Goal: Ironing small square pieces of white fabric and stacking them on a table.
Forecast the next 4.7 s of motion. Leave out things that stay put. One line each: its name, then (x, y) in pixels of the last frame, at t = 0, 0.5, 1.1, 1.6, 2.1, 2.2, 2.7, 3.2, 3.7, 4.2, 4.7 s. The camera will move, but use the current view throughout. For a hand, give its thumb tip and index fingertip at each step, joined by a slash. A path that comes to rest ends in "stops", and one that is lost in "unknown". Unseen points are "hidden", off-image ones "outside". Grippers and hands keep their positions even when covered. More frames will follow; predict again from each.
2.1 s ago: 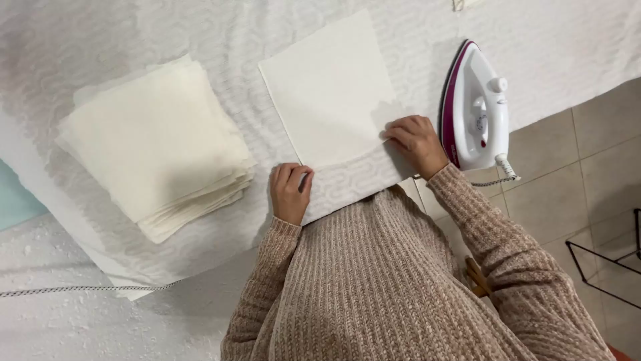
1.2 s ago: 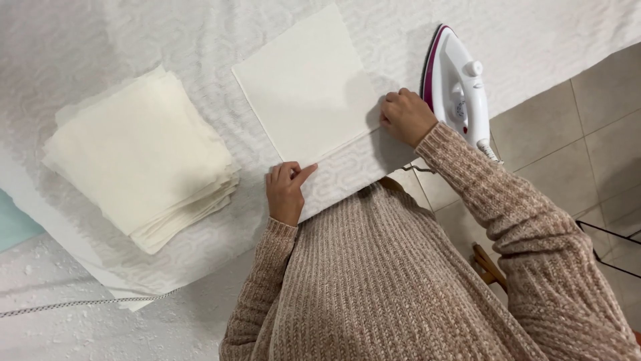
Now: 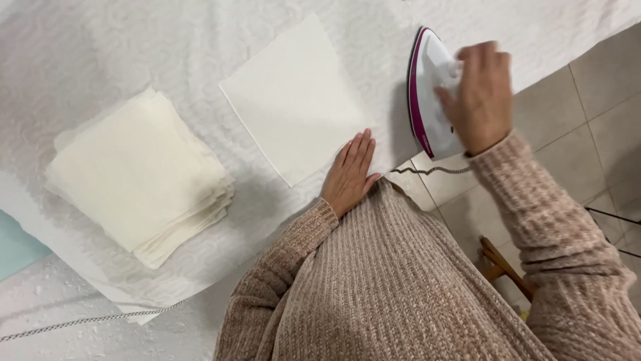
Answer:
white and magenta iron: (439, 95) (432, 125) (433, 126) (428, 132) (417, 135) (414, 137) (411, 135) (408, 136) (389, 144) (373, 150) (381, 153)
left hand: (382, 171)/(371, 136) (378, 177)/(372, 146) (379, 162)/(377, 143) (348, 155)/(346, 153) (347, 152)/(337, 143) (348, 150)/(339, 140) (319, 177)/(316, 172) (313, 167)/(310, 171) (317, 163)/(313, 165) (320, 161)/(311, 158) (346, 186)/(326, 169)
right hand: (437, 82)/(459, 52) (439, 133)/(453, 121) (446, 139)/(448, 116) (437, 144)/(437, 121) (423, 149)/(427, 125) (420, 150)/(424, 126) (422, 147)/(424, 124) (419, 147)/(422, 124) (399, 156)/(404, 134) (387, 163)/(393, 142) (391, 168)/(394, 144)

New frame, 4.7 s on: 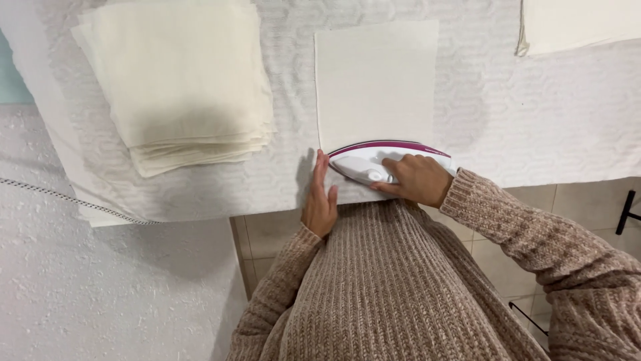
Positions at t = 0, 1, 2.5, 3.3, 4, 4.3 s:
white and magenta iron: (383, 165) (438, 166) (354, 162) (379, 159) (428, 142) (454, 112)
left hand: (331, 182)/(321, 157) (324, 180)/(304, 154) (300, 181)/(274, 159) (329, 181)/(314, 153) (314, 162)/(295, 136) (299, 122)/(281, 98)
right hand: (376, 186)/(387, 168) (434, 178)/(447, 165) (350, 183)/(365, 167) (371, 175)/(388, 162) (414, 155)/(429, 145) (442, 125)/(459, 120)

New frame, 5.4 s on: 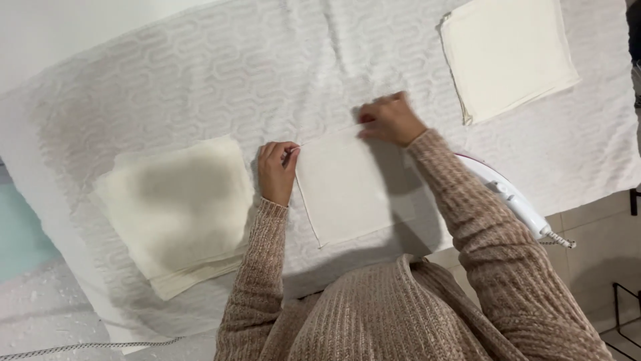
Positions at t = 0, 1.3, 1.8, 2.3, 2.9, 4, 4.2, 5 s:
white and magenta iron: (504, 196) (504, 196) (504, 196) (489, 202) (429, 149) (391, 140) (387, 140) (375, 144)
white fabric square: (355, 185) (363, 186) (368, 192) stops
left hand: (299, 152)/(296, 149) (294, 153)/(298, 152) (391, 164)/(383, 134) (393, 166)/(383, 134) (379, 159)/(374, 131) (327, 138)/(329, 138) (324, 140)/(324, 138) (304, 149)/(307, 144)
right hand: (359, 133)/(361, 118) (397, 130)/(391, 132) (398, 135)/(392, 137) (493, 212)/(502, 194) (427, 154)/(446, 147) (387, 147)/(405, 141) (384, 148)/(401, 137) (367, 152)/(385, 142)

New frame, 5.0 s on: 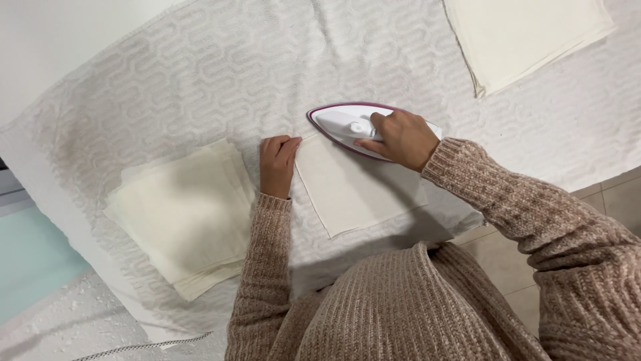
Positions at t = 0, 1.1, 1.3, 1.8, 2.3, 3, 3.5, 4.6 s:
white and magenta iron: (365, 130) (337, 140) (334, 142) (334, 142) (361, 139) (426, 136) (433, 130) (367, 149)
left hand: (298, 143)/(301, 138) (280, 152)/(291, 146) (271, 156)/(284, 149) (288, 157)/(301, 156) (290, 156)/(303, 143) (295, 159)/(307, 145) (294, 158)/(306, 144) (290, 154)/(292, 146)
right hand: (362, 141)/(380, 130) (331, 152)/(351, 140) (328, 154)/(346, 142) (327, 152)/(344, 141) (354, 144)/(375, 134) (421, 132)/(445, 132) (427, 127)/(451, 126) (360, 156)/(380, 146)

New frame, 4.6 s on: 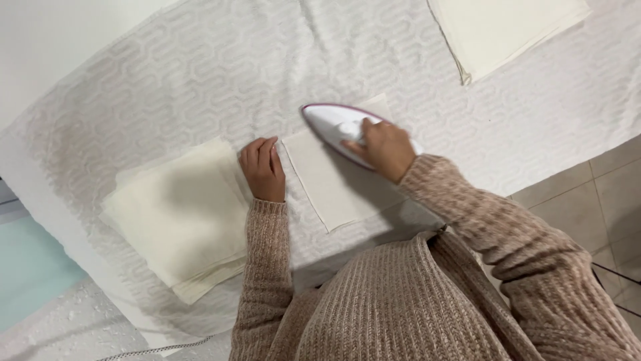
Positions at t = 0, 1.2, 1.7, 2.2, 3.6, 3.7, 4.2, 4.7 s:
white and magenta iron: (353, 135) (405, 71) stops
white fabric square: (347, 168) (307, 110) outside outside stops
white fabric square: (178, 215) (178, 215) (178, 215) (178, 215) (150, 142) (167, 147) (224, 30) (309, 105)
left hand: (274, 145)/(276, 137) (272, 59)/(267, 44) outside outside (172, 172)/(172, 167) (147, 163)/(148, 165) (173, 107)/(185, 99) (290, 174)/(296, 172)
right hand: (348, 143)/(368, 132) (334, 151)/(337, 142) outside (487, 5)/outside (191, 135)/(189, 129) (217, 109)/(213, 104) (327, 25)/(317, 26) (391, 141)/(378, 141)

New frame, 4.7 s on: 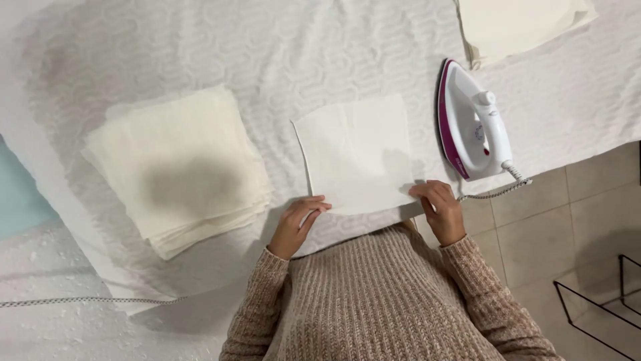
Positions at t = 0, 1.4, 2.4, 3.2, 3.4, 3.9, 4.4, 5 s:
white and magenta iron: (473, 122) (470, 126) (319, 155) (372, 153) (379, 147) (327, 172) (398, 180) (407, 172)
left hand: (319, 210)/(325, 210) (302, 132)/(296, 115) (273, 115)/(272, 97) (327, 141)/(313, 116) (325, 140)/(312, 114) (265, 150)/(241, 125) (344, 174)/(337, 147) (341, 174)/(333, 147)
right hand: (422, 192)/(411, 191) (479, 132)/(482, 134) (313, 164)/(324, 172) (367, 156)/(376, 168) (373, 146)/(381, 161) (322, 186)/(340, 172) (395, 186)/(403, 194) (402, 178)/(410, 189)

